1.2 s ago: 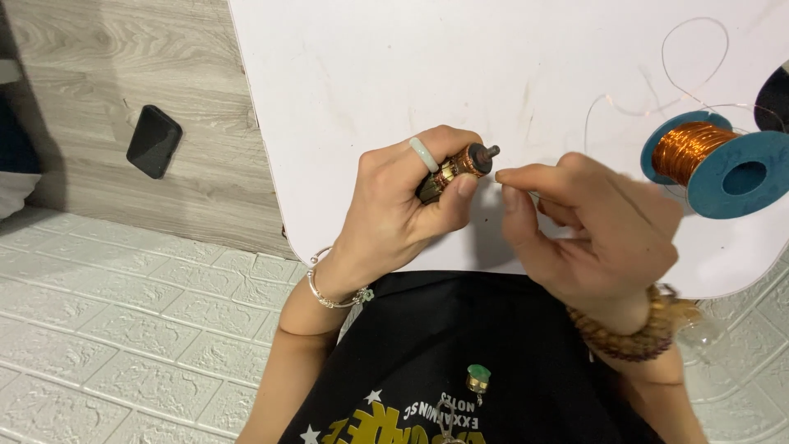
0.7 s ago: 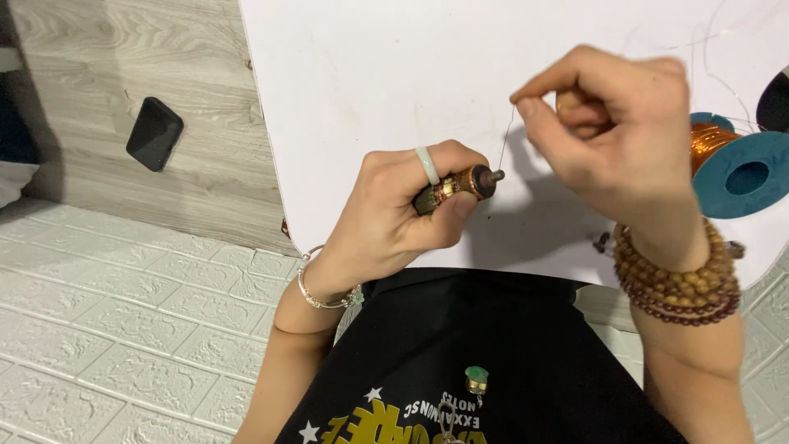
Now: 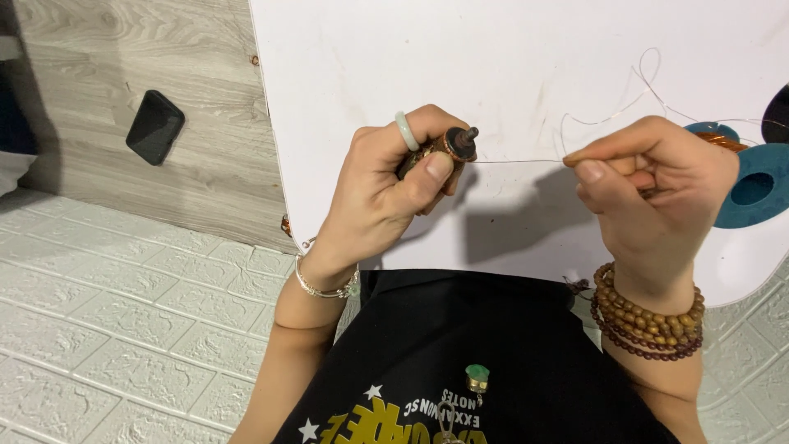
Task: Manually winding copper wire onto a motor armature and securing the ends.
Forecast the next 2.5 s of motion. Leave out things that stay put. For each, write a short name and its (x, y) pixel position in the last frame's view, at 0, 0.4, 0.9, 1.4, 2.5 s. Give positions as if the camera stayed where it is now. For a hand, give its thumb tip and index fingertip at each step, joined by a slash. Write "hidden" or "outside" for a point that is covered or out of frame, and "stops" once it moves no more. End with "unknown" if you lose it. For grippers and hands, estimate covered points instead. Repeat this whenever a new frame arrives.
small motor armature: (441, 149) (469, 193) (485, 197) (475, 177) (469, 159)
thin copper wire strand: (557, 160) (533, 132) (497, 147) (510, 184) (505, 181)
left hand: (451, 160)/(470, 159) (474, 204)/(497, 200) (498, 216)/(498, 206) (496, 194)/(485, 178) (491, 169)/(502, 152)
right hand: (580, 158)/(583, 154) (547, 126)/(547, 121) (508, 135)/(504, 134) (525, 194)/(529, 181) (520, 191)/(522, 180)

